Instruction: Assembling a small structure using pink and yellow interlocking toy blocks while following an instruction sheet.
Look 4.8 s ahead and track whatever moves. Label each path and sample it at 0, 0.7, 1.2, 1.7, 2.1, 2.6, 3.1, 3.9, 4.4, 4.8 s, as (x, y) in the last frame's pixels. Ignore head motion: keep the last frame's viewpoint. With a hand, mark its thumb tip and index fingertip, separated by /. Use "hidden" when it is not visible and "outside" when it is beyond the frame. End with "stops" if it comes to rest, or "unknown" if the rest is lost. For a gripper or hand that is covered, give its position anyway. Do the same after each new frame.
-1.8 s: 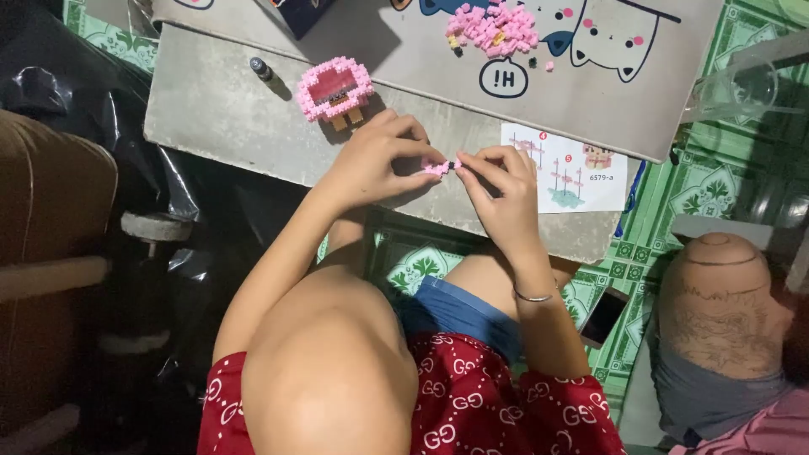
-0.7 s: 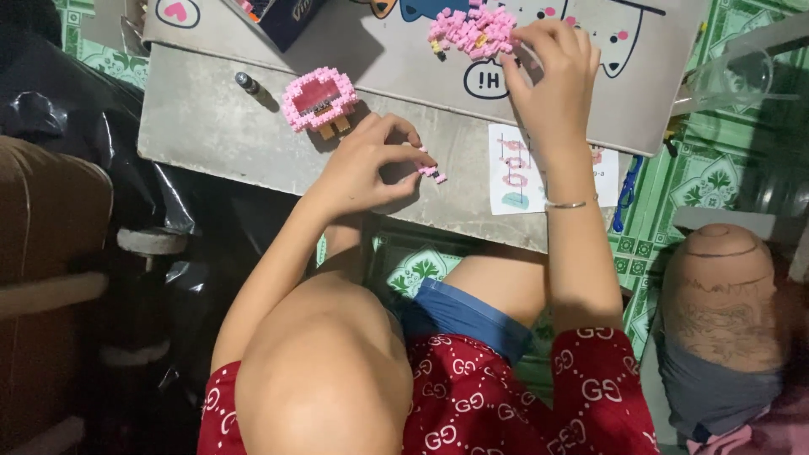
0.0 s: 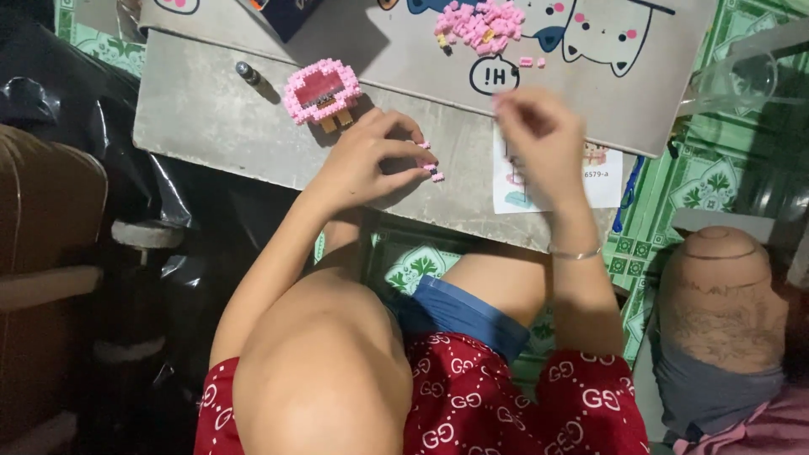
tiny pink block: (497, 99) (452, 169) (444, 170) (444, 171) (440, 168) (439, 162) hidden hidden hidden hidden
tiny pink block: (526, 62) (526, 62) (526, 62) (526, 62) (526, 62) (526, 62) (526, 62) (576, 36) (571, 57) (572, 57)
right hand: (498, 109)/(491, 99) (455, 174)/(452, 164) (446, 177)/(444, 167) (448, 177)/(445, 166) (444, 175)/(441, 175) (442, 197)/(443, 164) (557, 60)/(553, 24) (580, 44)/(577, 20) (570, 61)/(570, 48) (573, 63)/(571, 45)

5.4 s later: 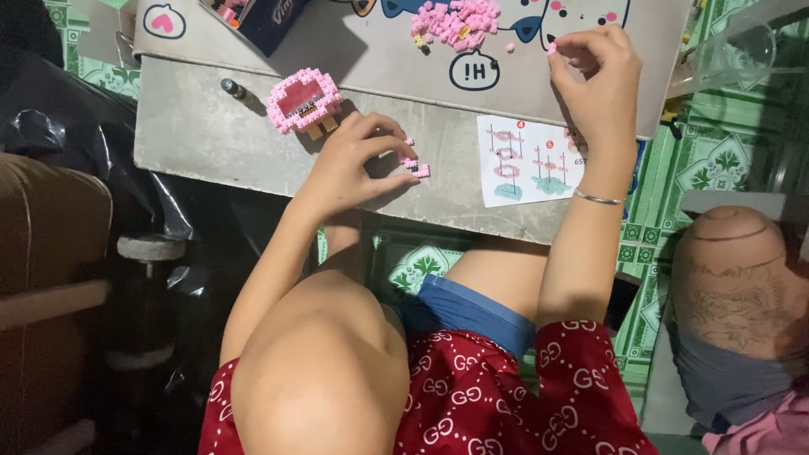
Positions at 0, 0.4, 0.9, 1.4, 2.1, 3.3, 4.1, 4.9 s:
tiny pink block: (551, 48) (554, 49) (556, 61) (440, 175) (433, 177) (428, 180) hidden hidden
right hand: (554, 53)/(553, 45) (555, 55)/(556, 46) (557, 64)/(563, 60) (443, 182)/(443, 173) (437, 184)/(437, 175) (433, 188)/(433, 186) (470, 44)/(469, 47) (579, 44)/(581, 33)

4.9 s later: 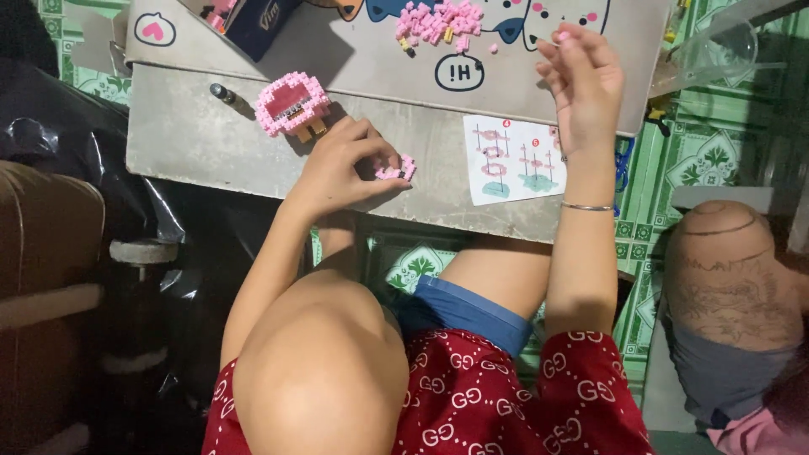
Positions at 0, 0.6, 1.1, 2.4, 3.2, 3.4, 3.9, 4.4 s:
small curved pink block assembly: (396, 171) (405, 167) (399, 168) (413, 146) stops
tiny pink block: (562, 37) (553, 42) (542, 48) (430, 160) (415, 164) (414, 165) (411, 164) hidden
left hand: (409, 184)/(394, 168) (397, 161)/(387, 160) (380, 145)/(374, 149) (403, 175)/(406, 159) (404, 172)/(401, 158) stops
right hand: (559, 44)/(561, 33) (547, 49)/(554, 32) (540, 50)/(539, 44) (436, 170)/(430, 160) (419, 171)/(416, 161) (418, 172)/(415, 162) (415, 169)/(416, 166) (419, 173)/(417, 170)

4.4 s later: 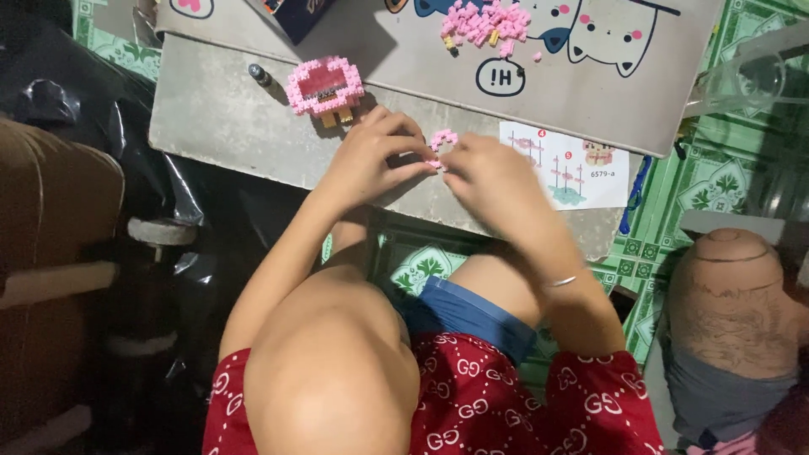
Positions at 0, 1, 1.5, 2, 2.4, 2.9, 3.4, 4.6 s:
small curved pink block assembly: (440, 145) (429, 159) (427, 159) (432, 162) (434, 159) (442, 140) stops
tiny pink block: hidden hidden (511, 49) (512, 46) (499, 74) (468, 137) (451, 154) (440, 156)
left hand: (434, 169)/(426, 160) (439, 174)/(436, 124) (442, 178)/(427, 144) (431, 166)/(432, 149) (432, 155)/(437, 138) (427, 161)/(431, 154) stops
right hand: (448, 175)/(446, 171) (517, 51)/(512, 43) (514, 48)/(517, 42) (512, 45)/(515, 46) (499, 77)/(493, 75) (476, 144)/(468, 142) (455, 159)/(449, 157) (449, 161)/(445, 160)

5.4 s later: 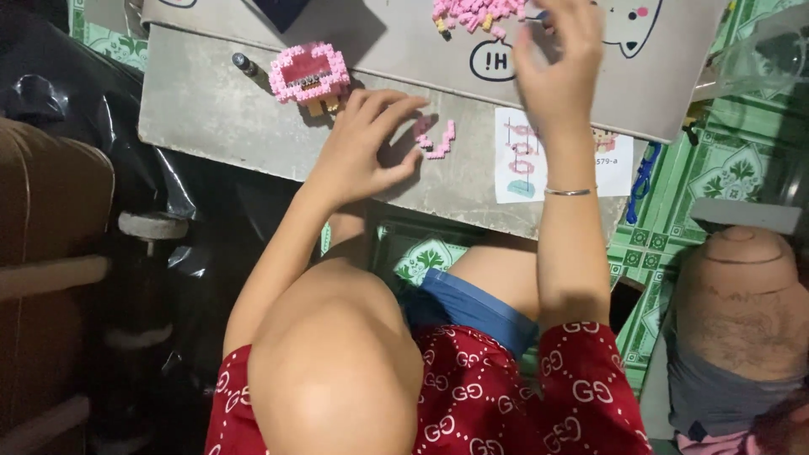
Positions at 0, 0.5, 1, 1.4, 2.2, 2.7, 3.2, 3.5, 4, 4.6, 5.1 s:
small curved pink block assembly: (434, 140) (434, 141) (441, 140) (442, 139) (441, 139) (443, 140) (444, 154) (448, 164) (440, 167) (431, 163) (430, 162)
tiny black block: (521, 54) (521, 54) (533, 43) (462, 128) (460, 129) (455, 130) (450, 131) (442, 141) stops
tiny pink block: (499, 32) (499, 32) (499, 32) (499, 32) (499, 32) (499, 32) (500, 38) (508, 44) (471, 129) (462, 134) (449, 144)
left hand: (417, 151)/(425, 102) outside (447, 155)/(436, 117) (437, 158)/(445, 126) (436, 156)/(444, 129) (438, 157)/(444, 130) (450, 172)/(447, 137) (439, 158)/(433, 150) (433, 150)/(442, 139) (431, 147)/(436, 141) (430, 146)/(433, 141)
right hand: (524, 29)/outside (518, 50)/(515, 40) (536, 47)/(534, 39) (465, 136)/(465, 126) (463, 135)/(464, 127) (463, 134)/(468, 137) (502, 39)/(508, 28) (510, 48)/(510, 48) (470, 136)/(475, 131) (467, 146)/(463, 139) (451, 146)/(442, 140)

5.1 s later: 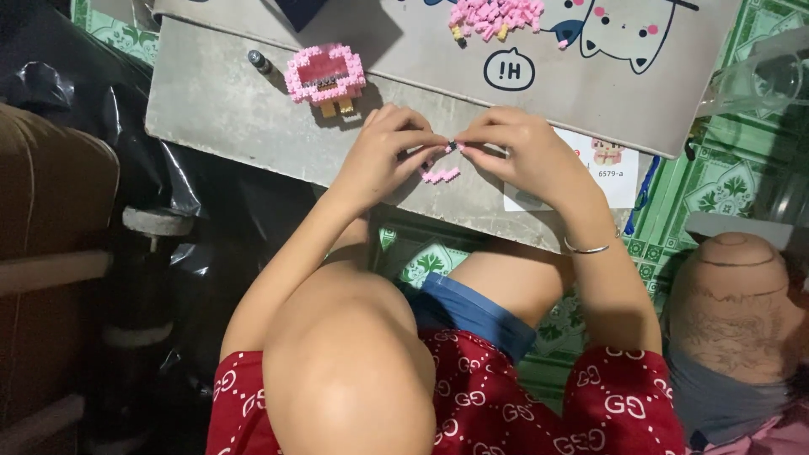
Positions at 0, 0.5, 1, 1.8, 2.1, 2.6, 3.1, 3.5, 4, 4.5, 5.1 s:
small curved pink block assembly: (440, 164) (439, 165) (438, 166) (425, 172) (436, 163) (437, 163) (445, 161) (451, 166) (446, 166) (442, 167) (440, 172)
left hand: (441, 149)/(443, 143) (439, 148)/(442, 143) (440, 149)/(443, 144) (433, 154)/(424, 118) (438, 149)/(436, 131) (441, 147)/(435, 132) (440, 147)/(454, 130) (442, 153)/(455, 143) (440, 156)/(453, 142) (436, 161)/(447, 144) (440, 164)/(445, 148)
right hand: (462, 150)/(454, 143) (461, 152)/(452, 145) (467, 153)/(470, 156) (444, 148)/(440, 152) (462, 154)/(464, 145) (462, 155)/(462, 153) (491, 39)/(492, 34) (497, 35)/(506, 40) (500, 33)/(499, 27) (519, 39)/(525, 44) (504, 48)/(508, 49)

